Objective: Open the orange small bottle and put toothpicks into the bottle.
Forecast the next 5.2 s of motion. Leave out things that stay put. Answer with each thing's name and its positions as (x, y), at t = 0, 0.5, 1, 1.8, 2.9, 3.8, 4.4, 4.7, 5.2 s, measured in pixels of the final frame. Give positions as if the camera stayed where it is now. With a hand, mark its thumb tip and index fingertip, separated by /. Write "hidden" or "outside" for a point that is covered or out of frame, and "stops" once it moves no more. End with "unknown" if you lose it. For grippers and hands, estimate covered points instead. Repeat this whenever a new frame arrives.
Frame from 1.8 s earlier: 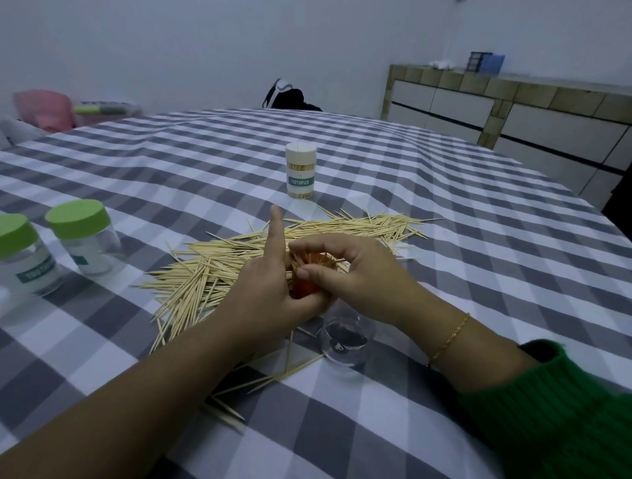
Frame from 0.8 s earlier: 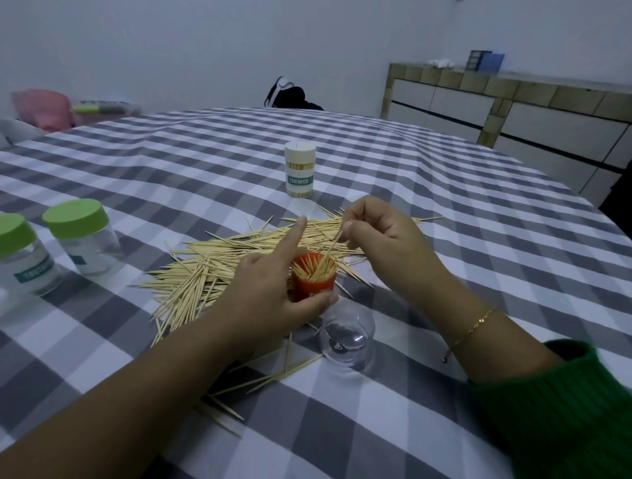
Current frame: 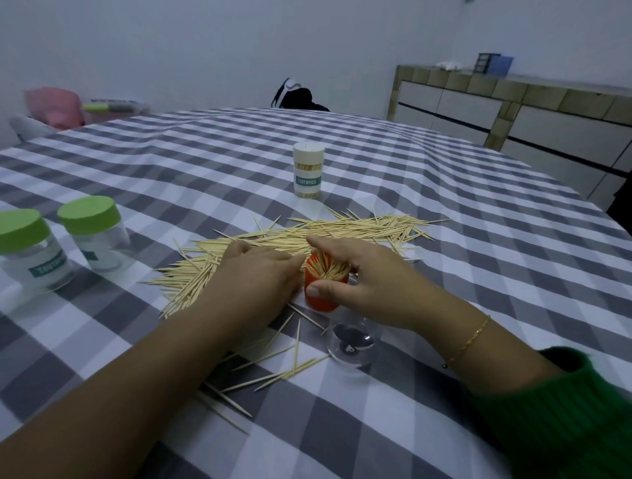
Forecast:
bunch of toothpicks: hidden hidden hidden (293, 232) (312, 258) hidden hidden hidden hidden
left hand: (307, 261)/(313, 251) (285, 264)/(284, 261) (271, 237)/(275, 247) (295, 219)/(312, 225) (304, 221)/(324, 232) (267, 293)/(273, 250) (256, 238)/(265, 227) (263, 222)/(262, 198) (265, 211)/(266, 189)
right hand: (305, 286)/(301, 223) (307, 286)/(299, 226) (305, 283)/(314, 200) (297, 294)/(309, 206) (299, 292)/(306, 209) (305, 288)/(289, 238) (303, 290)/(296, 214) (300, 291)/(303, 206) (299, 291)/(304, 204)

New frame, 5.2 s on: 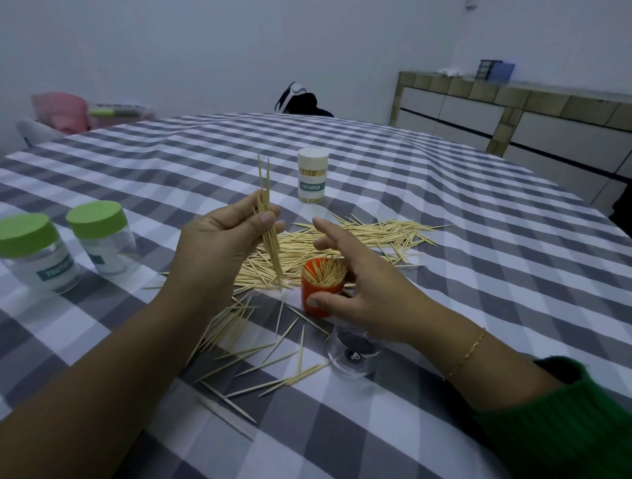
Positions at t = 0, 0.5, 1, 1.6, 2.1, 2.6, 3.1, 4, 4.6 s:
bunch of toothpicks: (269, 225) (276, 211) (314, 242) (320, 258) hidden hidden hidden hidden hidden
bunch of toothpicks: hidden hidden hidden hidden hidden hidden (271, 239) (270, 210) (313, 252)
left hand: (271, 217)/(272, 195) (280, 216)/(289, 197) (319, 252)/(333, 237) (311, 246)/(323, 229) (287, 277)/(290, 236) (273, 262)/(290, 236) (259, 241)/(277, 216) (271, 210)/(277, 191) (315, 258)/(330, 248)
right hand: (304, 297)/(309, 210) (304, 297)/(310, 211) (303, 298)/(314, 204) (313, 267)/(317, 204) (305, 276)/(297, 224) (300, 285)/(297, 222) (304, 284)/(313, 210) (301, 299)/(308, 217) (299, 301)/(317, 203)

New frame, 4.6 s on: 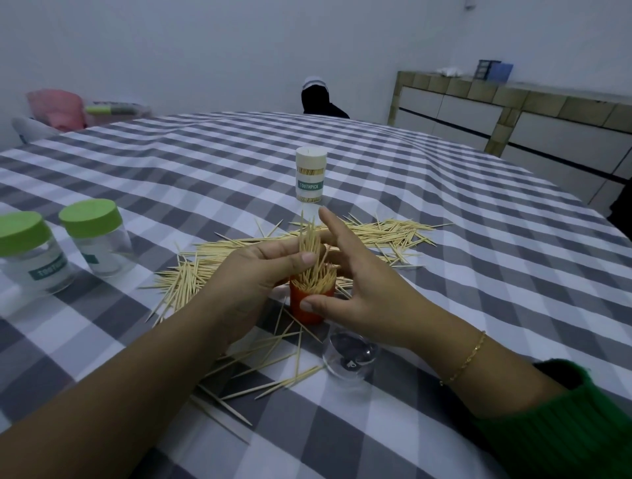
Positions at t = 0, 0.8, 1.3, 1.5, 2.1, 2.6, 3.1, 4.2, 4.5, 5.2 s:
orange small bottle: (311, 298) (314, 297) (314, 292) (314, 290) (319, 288) (318, 286) (319, 285) (329, 293) (326, 291) (320, 290)
bunch of toothpicks: (310, 252) (316, 268) hidden hidden hidden hidden hidden hidden hidden hidden
bunch of toothpicks: hidden hidden hidden hidden hidden hidden hidden (343, 241) (331, 251) hidden
left hand: (313, 258)/(328, 248) (308, 288)/(334, 231) (329, 302)/(334, 276) (334, 305)/(339, 268) (338, 295)/(345, 251) (334, 293)/(307, 216) (339, 295)/(321, 236) (342, 306)/(344, 276) (345, 306)/(341, 261) (342, 301)/(339, 263)
right hand: (296, 301)/(315, 202) (290, 294)/(297, 209) (300, 278)/(284, 257) (316, 248)/(312, 216) (360, 234)/(344, 213) (344, 265)/(352, 233) (370, 256)/(365, 254) (336, 230)/(327, 236) (324, 248)/(317, 255) (310, 263)/(300, 240)

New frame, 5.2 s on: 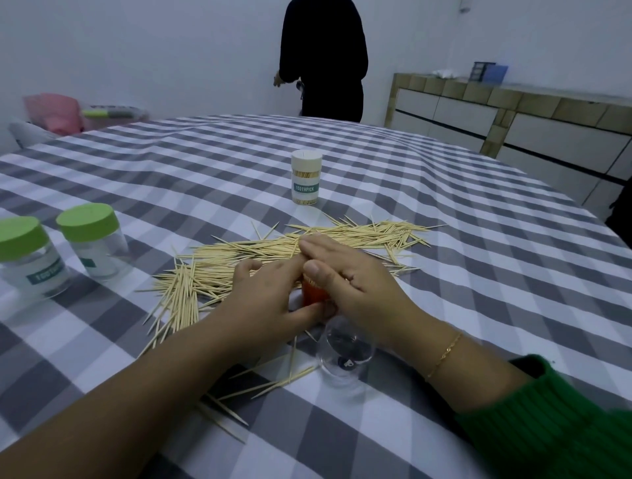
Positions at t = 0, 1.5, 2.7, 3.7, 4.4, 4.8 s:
orange small bottle: (315, 291) (314, 283) (299, 273) (300, 275) (298, 279) (307, 262)
clear plastic cap: (347, 351) (371, 251) (338, 252) (325, 258) (300, 260) (307, 230)
left hand: (336, 302)/(334, 265) (333, 283)/(335, 249) (328, 288)/(306, 226) (328, 281)/(315, 235) (315, 289)/(298, 250) (317, 277)/(308, 229)
right hand: (305, 265)/(295, 242) (382, 245)/(362, 230) (330, 273)/(329, 225) (317, 289)/(315, 228) (301, 288)/(288, 225) (329, 255)/(305, 204)

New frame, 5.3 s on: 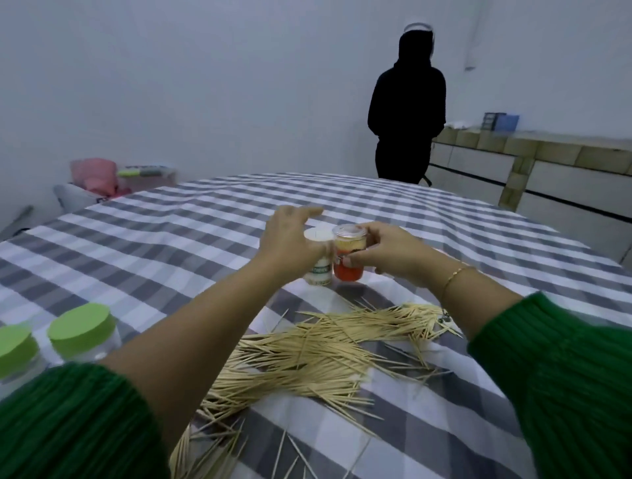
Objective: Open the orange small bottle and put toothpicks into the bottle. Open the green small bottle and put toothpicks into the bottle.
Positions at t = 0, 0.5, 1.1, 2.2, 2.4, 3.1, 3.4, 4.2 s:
clear small bottle with green label: (97, 354) (97, 354) (97, 354) (163, 358) (270, 360) (316, 413) (321, 407) (322, 417)
green bottle lid: (82, 328) (82, 328) (82, 328) (158, 318) (260, 325) (319, 382) (328, 381) (329, 398)
left hand: (327, 240)/(321, 204) (327, 253)/(311, 208) (215, 316)/(217, 252) (189, 335)/(177, 275) (290, 344)/(265, 264) (348, 431)/(339, 377) (353, 443)/(333, 394) (342, 438)/(343, 415)
right hand: (343, 259)/(345, 235) (347, 272)/(369, 224) (347, 328)/(341, 272) (251, 405)/(247, 320) (262, 396)/(266, 305) (307, 391)/(320, 320) (292, 388)/(324, 311) (301, 404)/(297, 325)

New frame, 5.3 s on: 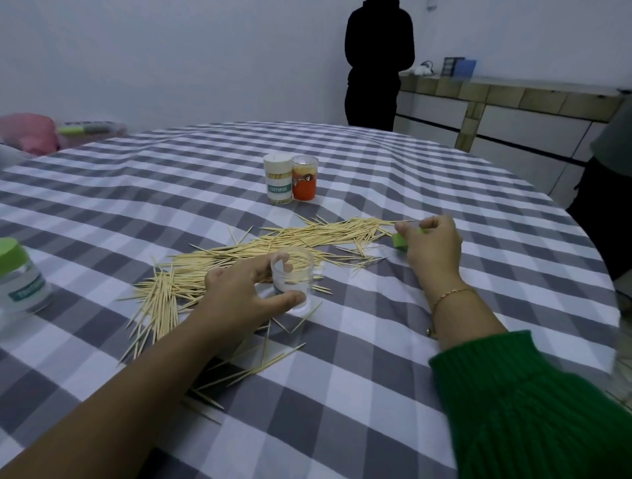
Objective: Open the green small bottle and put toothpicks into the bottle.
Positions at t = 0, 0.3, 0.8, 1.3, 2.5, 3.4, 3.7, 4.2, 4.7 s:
clear small bottle with green label: (293, 279) (293, 275) (284, 271) (281, 270) (293, 268) (289, 268) stops
bunch of toothpicks: hidden hidden hidden hidden (317, 205) (304, 222) (297, 231) (288, 264) (288, 264)
left hand: (307, 295)/(297, 252) (302, 284)/(288, 243) (295, 275)/(274, 236) (291, 272)/(273, 232) (303, 275)/(286, 234) (297, 271)/(284, 237) (298, 272)/(285, 237) (257, 269)/(257, 228) (244, 266)/(261, 252)
right hand: (397, 221)/(417, 223) (387, 231)/(397, 228) (295, 277)/(296, 245) (297, 260)/(298, 249) (311, 205)/(298, 212) (294, 225)/(281, 229) (286, 233)/(274, 239) (294, 226)/(283, 229) (306, 213)/(289, 222)

